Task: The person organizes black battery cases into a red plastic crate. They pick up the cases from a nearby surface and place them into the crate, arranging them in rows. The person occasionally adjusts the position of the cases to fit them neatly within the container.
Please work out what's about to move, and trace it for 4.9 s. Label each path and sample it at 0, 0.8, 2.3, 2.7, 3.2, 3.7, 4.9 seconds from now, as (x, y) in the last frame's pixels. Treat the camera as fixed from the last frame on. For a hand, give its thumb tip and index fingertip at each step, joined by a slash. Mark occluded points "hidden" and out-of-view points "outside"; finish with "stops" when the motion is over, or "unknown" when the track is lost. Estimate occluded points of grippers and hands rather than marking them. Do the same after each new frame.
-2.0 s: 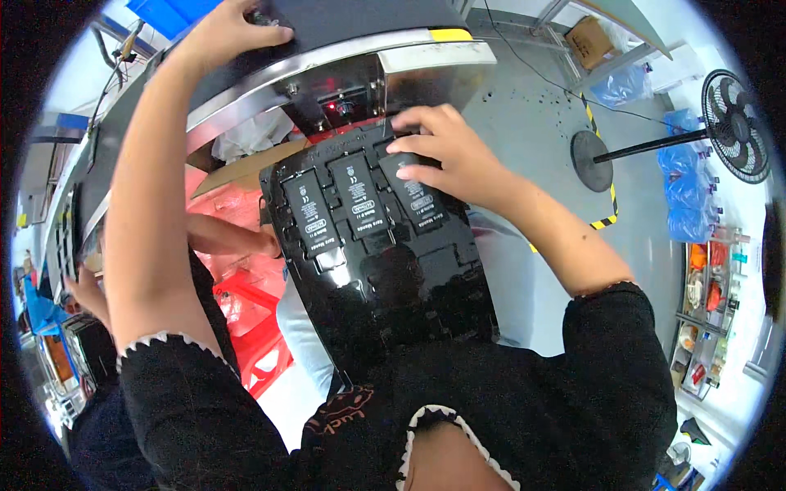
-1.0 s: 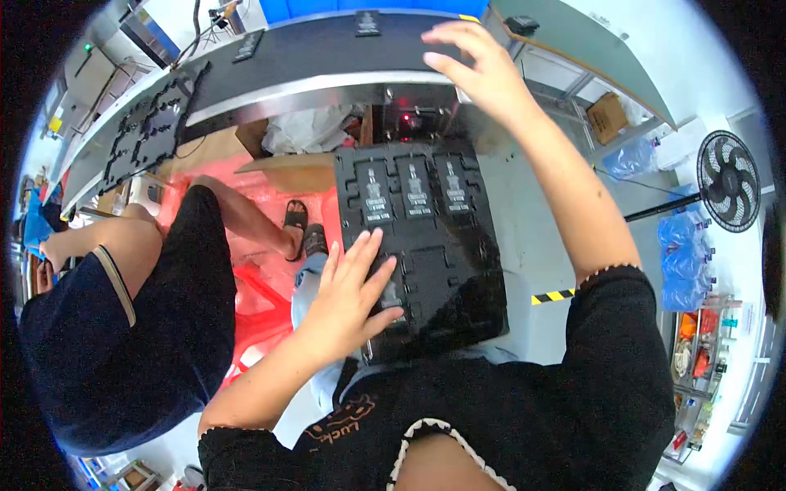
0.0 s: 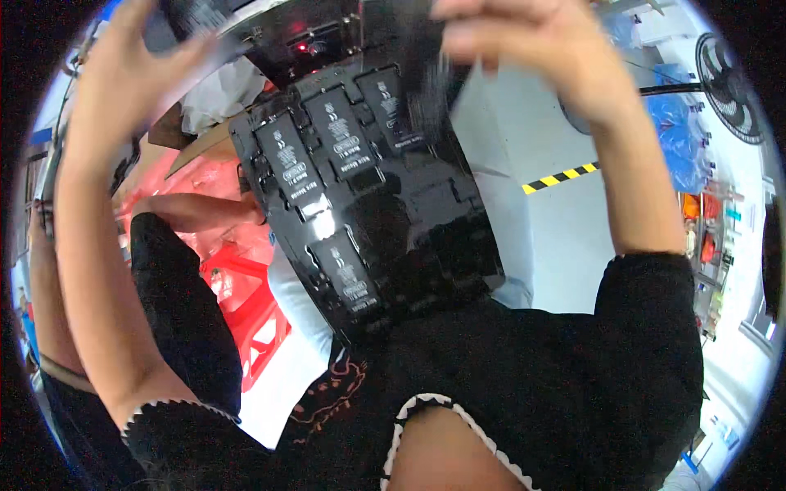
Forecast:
black phone battery: (438, 92) (454, 242) hidden hidden hidden hidden hidden
black phone battery: (196, 17) (409, 272) hidden hidden hidden hidden hidden
black molded plastic tray: (41, 252) (41, 252) (378, 241) (372, 195) (376, 200) stops
black phone battery: hidden hidden hidden hidden hidden outside (348, 133)
left hand: (209, 85)/outside (401, 258)/(393, 219) (281, 233)/(265, 219) (280, 206)/(272, 184) (302, 220)/(280, 197) (233, 185)/(189, 149) (318, 185)/(288, 113)
right hand: (461, 62)/(424, 21) (453, 231)/(429, 207) (396, 246)/(394, 196) (436, 122)/(427, 115) (450, 113)/(470, 105) outside (408, 146)/(403, 119)

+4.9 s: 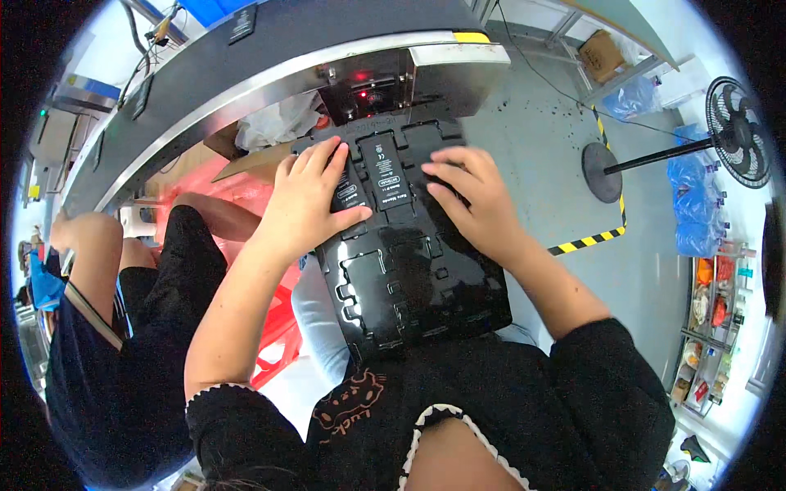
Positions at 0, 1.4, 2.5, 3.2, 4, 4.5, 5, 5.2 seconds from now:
black phone battery: (242, 23) outside (437, 159) (438, 167) stops
black phone battery: (142, 96) (258, 16) (362, 302) (366, 291) stops
black phone battery: (98, 152) (98, 152) (98, 152) outside (468, 237) (469, 282) (459, 268) (462, 281)
black phone battery: hidden hidden (135, 112) (135, 112) (305, 39) (422, 306) (410, 267) (408, 269)
left hand: (358, 213)/(343, 148) (249, 36)/outside (368, 326)/(362, 270) (332, 245)/(333, 187) (289, 66)/(313, 1) (407, 314)/(429, 260) (406, 308)/(422, 280) (405, 306)/(423, 277)
right hand: (436, 190)/(434, 167) outside (441, 186)/(435, 155) outside (476, 229)/(453, 196) (464, 266)/(455, 240) (474, 283)/(458, 278) (461, 235)/(444, 218)

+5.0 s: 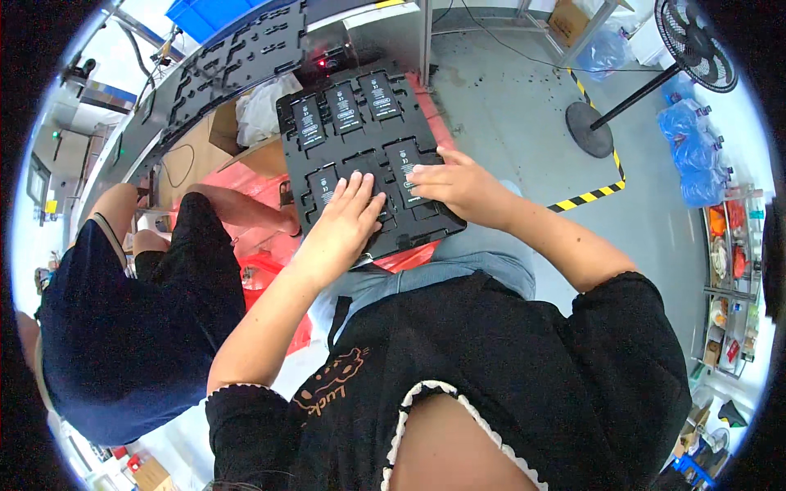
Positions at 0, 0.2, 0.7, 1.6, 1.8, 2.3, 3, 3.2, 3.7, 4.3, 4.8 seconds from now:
black molded plastic tray: (233, 68) (233, 68) (262, 46) (369, 168) (367, 164) stops
black phone battery: hidden hidden (216, 25) (216, 25) (216, 25) (216, 25) outside (341, 97) (341, 105) stops
black phone battery: hidden hidden (153, 81) (153, 81) (153, 81) (153, 81) (241, 45) (267, 39) (299, 121) (305, 120) (305, 120)
black phone battery: hidden hidden hidden (115, 132) (115, 132) (115, 132) (115, 132) (115, 132) (115, 132) outside (356, 56)
black phone battery: hidden hidden hidden hidden hidden (155, 85) (155, 85) (155, 85) (155, 85) (155, 85) (234, 36)
left hand: (373, 226)/(381, 193) (371, 224)/(382, 191) (370, 206)/(353, 175) (304, 172)/(300, 161) (307, 172)/(311, 164) (295, 173)/(286, 179) (277, 15)/outside (283, 69)/(274, 21) (317, 139)/(311, 103) (209, 41)/(191, 23) (241, 53)/(241, 26)
right hand: (435, 197)/(417, 192) (402, 141)/(383, 127) (345, 70)/(324, 50) (417, 123)/(421, 119) (415, 118)/(425, 120) (358, 1)/outside outside (337, 88)/(330, 83) (311, 19)/(314, 13) outside (380, 68)/(369, 63)

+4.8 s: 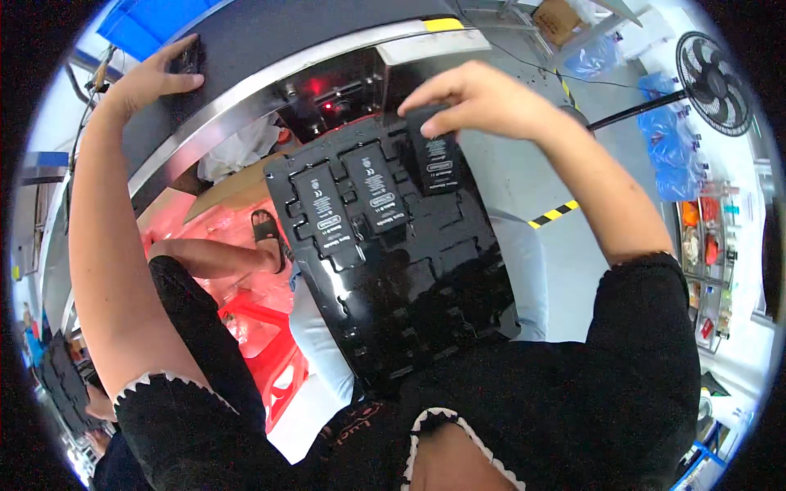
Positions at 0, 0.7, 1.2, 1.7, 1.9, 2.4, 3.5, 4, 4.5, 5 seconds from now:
black phone battery: (436, 151) (427, 179) (424, 179) (423, 169) (423, 169) (423, 169) (423, 169) (423, 169) hidden hidden
black phone battery: (185, 61) (377, 347) (381, 330) (376, 326) (376, 326) (376, 326) (376, 326) (376, 326) hidden hidden
black phone battery: (51, 258) (51, 258) (51, 258) (51, 258) outside hidden (460, 273) (459, 263) hidden hidden
black phone battery: hidden (75, 228) (75, 228) (75, 228) (109, 134) (185, 33) (409, 275) (409, 275) hidden hidden
black molded plastic tray: hidden (79, 361) (79, 361) (79, 361) (79, 361) (79, 361) (79, 361) (272, 151) (386, 288) (404, 243)
left hand: (197, 81)/(193, 37) (382, 378)/(374, 306) (393, 337)/(374, 297) (350, 289)/(335, 236) (166, 88)/(140, 43) (193, 50)/(184, 8) (255, 188)/(252, 179) (168, 229)/(219, 201) (240, 244)/(244, 231) (285, 178)/(272, 184)
right hand: (427, 133)/(404, 115) (431, 190)/(402, 166) (430, 157)/(418, 130) (302, 2)/outside outside outside (462, 293)/(457, 278) (490, 271)/(483, 258) (548, 188)/(513, 164) (444, 146)/(439, 134)

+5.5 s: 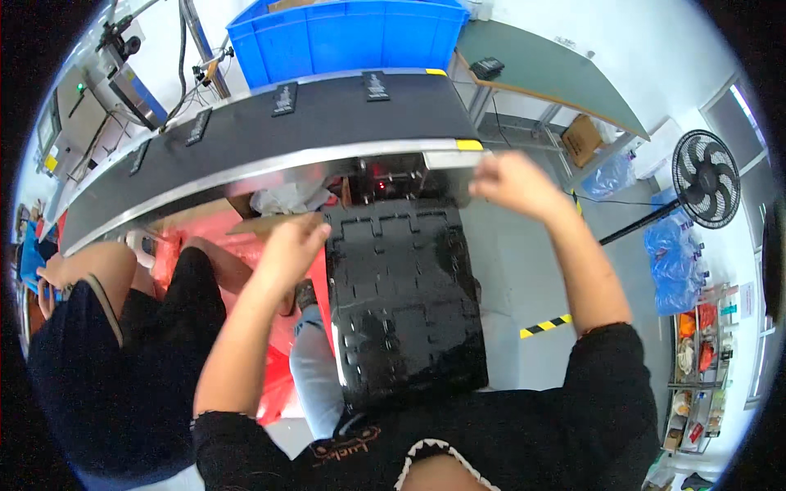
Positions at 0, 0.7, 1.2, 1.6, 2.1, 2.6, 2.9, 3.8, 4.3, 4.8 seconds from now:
black phone battery: (376, 86) (396, 180) (411, 260) (399, 246) stops
black phone battery: (285, 99) (325, 153) (365, 206) (359, 248) stops
black phone battery: (198, 126) (198, 126) (198, 126) (198, 126) (198, 126) (345, 193) (439, 242) stops
black phone battery: (139, 157) (139, 157) (139, 157) (139, 157) (139, 157) (320, 83) (343, 123) (373, 347) stops
black phone battery: hidden hidden (160, 151) (160, 151) (160, 151) (160, 151) (160, 151) (160, 151) (397, 82) (470, 257)
black phone battery: hidden hidden hidden hidden (141, 158) (141, 158) (141, 158) (141, 158) (274, 99) (324, 89)
left hand: (326, 227)/(318, 221) (370, 113)/(363, 77) (373, 239)/(370, 166) (367, 274)/(362, 228) (365, 223)/(373, 184) (328, 101)/(324, 71) (360, 136)/(339, 85) (383, 372)/(375, 332) (265, 110)/(284, 75) (323, 101)/(327, 71)
right hand: (469, 191)/(482, 179) (451, 70)/(457, 54) (403, 266)/(397, 234) (404, 271)/(400, 247) (409, 94)/(398, 44) (446, 75)/(442, 60) (437, 228)/(426, 215) (406, 179)/(398, 142) (403, 91)/(401, 78) (482, 242)/(469, 221)

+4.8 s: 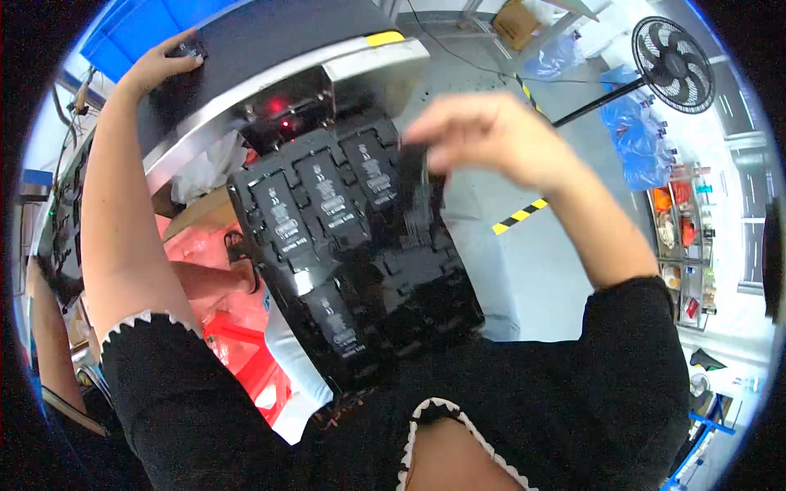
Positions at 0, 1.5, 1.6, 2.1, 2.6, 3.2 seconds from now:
black phone battery: (420, 196) (494, 391) (494, 391) (494, 391) hidden hidden
black phone battery: (188, 50) (429, 382) (429, 382) (429, 382) hidden hidden
black molded plastic tray: (64, 227) (192, 133) (196, 144) (290, 219) (368, 261) (365, 287)
left hand: (195, 63)/(194, 29) (309, 311)/(273, 284) (240, 299)/(231, 274) (209, 258)/(211, 243) (287, 285)/(278, 256) (300, 302)/(283, 271)
right hand: (432, 163)/(405, 138) (267, 187)/(246, 174) (259, 201)/(235, 161) (313, 312)/(293, 264) (382, 161)/(399, 123) (396, 181)/(403, 142)

